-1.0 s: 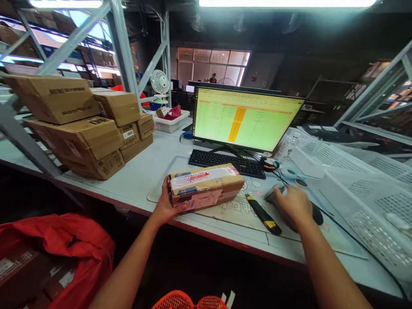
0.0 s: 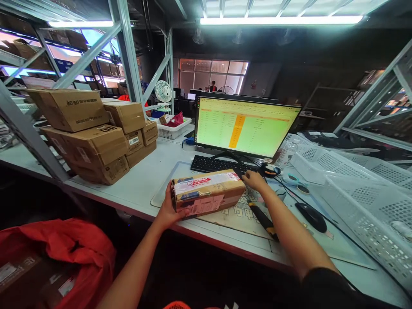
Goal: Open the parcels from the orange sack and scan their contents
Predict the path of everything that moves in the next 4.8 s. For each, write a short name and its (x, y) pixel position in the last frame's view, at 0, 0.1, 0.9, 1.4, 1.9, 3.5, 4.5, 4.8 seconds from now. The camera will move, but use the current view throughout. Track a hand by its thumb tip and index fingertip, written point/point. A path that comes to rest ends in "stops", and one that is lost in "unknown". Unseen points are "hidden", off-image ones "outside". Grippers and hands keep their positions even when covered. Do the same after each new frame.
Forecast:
brown taped cardboard parcel: (207, 193) (208, 194) (205, 191) (215, 199) (212, 200) (235, 187) (196, 200) (196, 201)
black and yellow utility knife: (262, 219) (262, 219) (265, 225) (255, 220) (244, 230) (264, 192) (251, 197) (251, 204)
left hand: (188, 211)/(170, 180) (188, 211)/(170, 180) (201, 204)/(213, 171) (212, 209)/(225, 179) (214, 209)/(224, 181) (217, 190)/(212, 164) (197, 211)/(210, 185) (196, 210)/(210, 186)
right hand: (243, 178)/(245, 181) (247, 193)/(249, 194) (256, 206)/(247, 188) (248, 212)/(239, 190) (244, 229)/(233, 208) (256, 178)/(250, 165) (244, 195)/(237, 179) (246, 203)/(238, 188)

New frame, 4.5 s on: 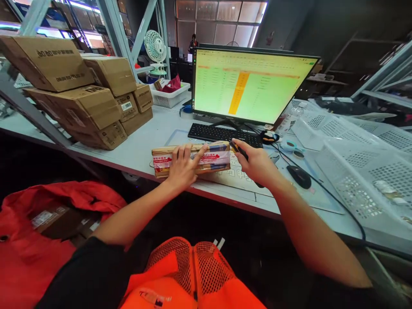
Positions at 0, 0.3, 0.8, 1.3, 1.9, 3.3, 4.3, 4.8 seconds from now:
brown taped cardboard parcel: (191, 160) (191, 160) (191, 161) (188, 160) (194, 147) (209, 161) (193, 151) (190, 154)
black and yellow utility knife: (242, 154) (241, 161) (237, 167) (236, 160) (226, 178) (215, 131) (245, 174) (245, 174)
left hand: (192, 169)/(205, 145) (191, 169)/(204, 146) (195, 168)/(202, 146) (193, 170)/(198, 148) (191, 167)/(177, 134) (187, 176)/(183, 135) (182, 159)/(179, 133) (193, 132)/(191, 125)
right hand: (237, 153)/(232, 140) (238, 160)/(233, 148) (235, 168)/(230, 155) (234, 161)/(229, 147) (232, 184)/(221, 171) (221, 138)/(211, 128) (235, 147)/(229, 139) (201, 130)/(198, 123)

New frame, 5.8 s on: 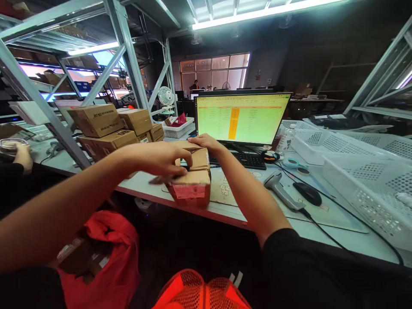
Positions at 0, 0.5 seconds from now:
left hand: (187, 172)/(188, 172) (159, 174)/(151, 166)
right hand: (183, 139)/(192, 147) (191, 144)/(201, 153)

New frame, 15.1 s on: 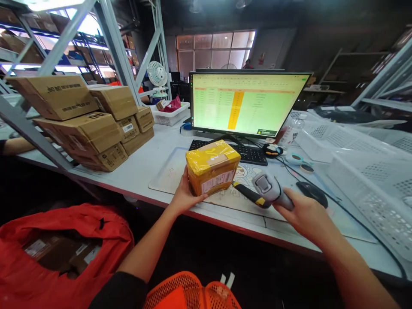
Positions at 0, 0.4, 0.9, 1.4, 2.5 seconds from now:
grey barcode scanner: (272, 191) (282, 183) (286, 183) stops
black and yellow utility knife: (250, 195) (250, 195) (250, 195) (250, 195) (227, 178)
yellow taped parcel: (212, 168) (187, 167) (186, 164) hidden (189, 170)
left hand: (205, 195)/(185, 164) (180, 187)/(167, 167) (182, 190)/(171, 169) unknown
right hand: (275, 202)/(273, 192) (278, 186)/(289, 182) (244, 162)/(245, 164) (239, 165)/(241, 166) (230, 183)/(222, 166)

